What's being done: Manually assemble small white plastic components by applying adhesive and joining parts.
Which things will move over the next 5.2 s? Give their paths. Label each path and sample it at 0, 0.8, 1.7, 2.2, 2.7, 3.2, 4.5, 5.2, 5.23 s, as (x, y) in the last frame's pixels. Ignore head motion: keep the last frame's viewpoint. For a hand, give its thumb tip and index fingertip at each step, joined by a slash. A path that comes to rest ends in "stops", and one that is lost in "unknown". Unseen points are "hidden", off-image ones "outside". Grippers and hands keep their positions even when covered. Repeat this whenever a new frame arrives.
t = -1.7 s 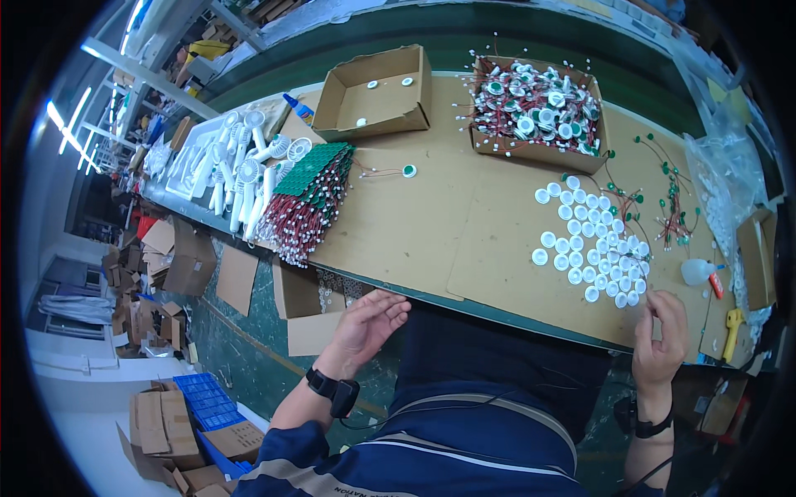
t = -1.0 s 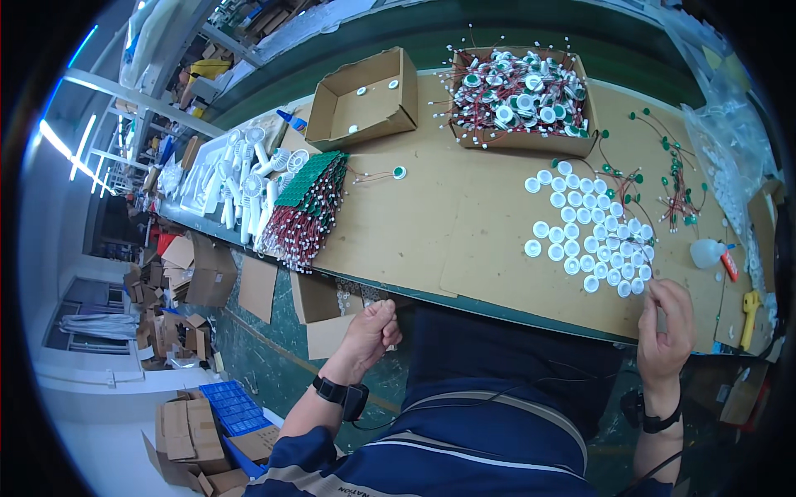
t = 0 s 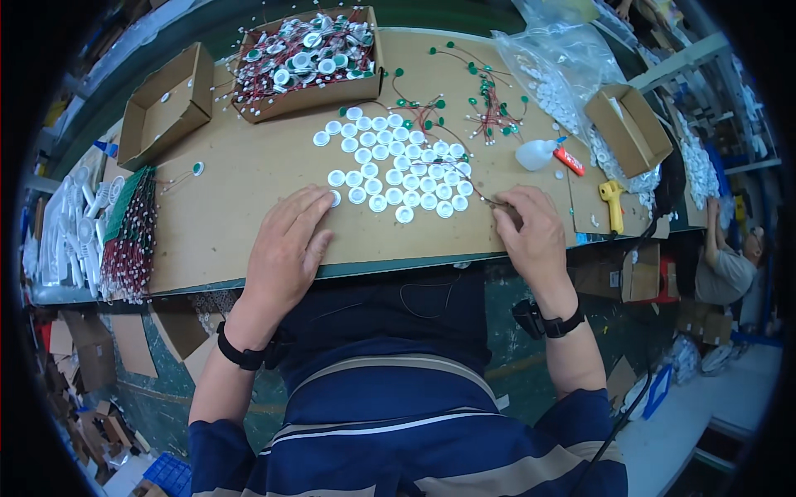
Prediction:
small green circuit board with red wires: (490, 203) (456, 217) (410, 260) (401, 259) (404, 246) (370, 257) (376, 227) (372, 236) (373, 236)
round white plastic cap: (333, 198) (356, 220) (356, 220) (361, 238) (370, 234) stops
left hand: (324, 233)/(332, 197) (338, 238)/(343, 209) (359, 235)/(361, 192) (363, 246)/(381, 211) (373, 249)/(381, 218) (366, 261)/(367, 249) (359, 248)/(351, 230) (367, 249)/(359, 238) (367, 248)/(360, 238)
right hand: (506, 209)/(505, 193) (473, 218)/(460, 200) (417, 258)/(407, 247) (414, 260)/(402, 247) (409, 249)/(403, 236) (384, 262)/(376, 246) (389, 230)/(383, 218) (388, 238)/(378, 225) (389, 238)/(379, 225)

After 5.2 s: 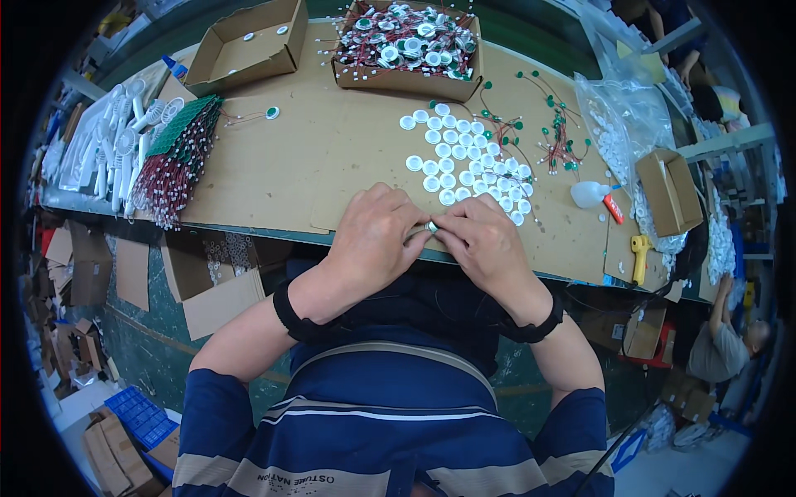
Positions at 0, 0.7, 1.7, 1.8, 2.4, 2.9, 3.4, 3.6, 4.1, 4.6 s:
small green circuit board with red wires: (430, 226) (439, 224) (439, 225) (436, 228) (433, 228) (417, 234) (426, 234) (421, 236) (413, 241) (427, 239)
round white plastic cap: (432, 227) (439, 225) (439, 227) (437, 230) (434, 230) (422, 235) (430, 235) (426, 238) (417, 243) (429, 240)
left hand: (422, 236)/(419, 224) (427, 233)/(426, 223) (425, 230)/(423, 221) (422, 233)/(420, 224) (421, 232)/(420, 224) (412, 243)/(413, 230) (413, 239)/(415, 231) (408, 240)/(412, 230) (404, 248)/(403, 238) (416, 247)/(416, 235)
right hand: (444, 232)/(439, 218) (449, 231)/(446, 220) (449, 230)/(446, 222) (446, 230)/(443, 223) (445, 234)/(441, 224) (433, 239)/(432, 233) (437, 238)/(439, 238) (431, 241)/(433, 241) (430, 252)/(430, 248) (442, 248)/(439, 238)

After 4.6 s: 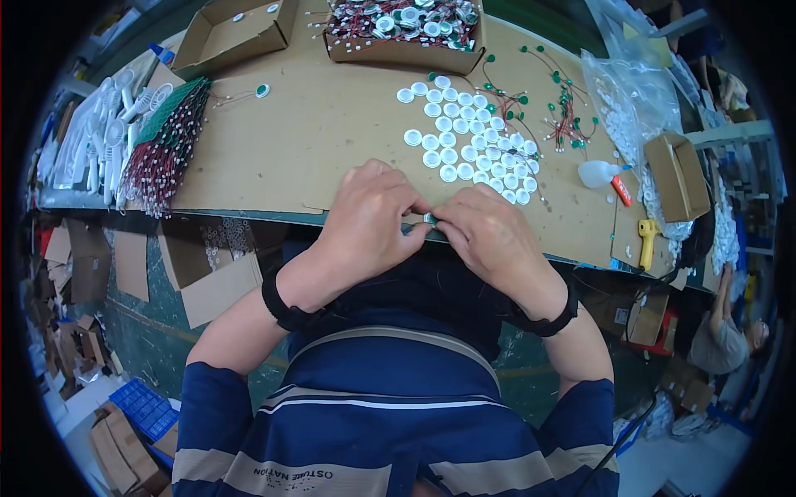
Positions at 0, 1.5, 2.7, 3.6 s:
right hand: (444, 227)/(440, 216) (448, 227)/(450, 217) (453, 225)/(448, 214) (476, 210)/(475, 202)

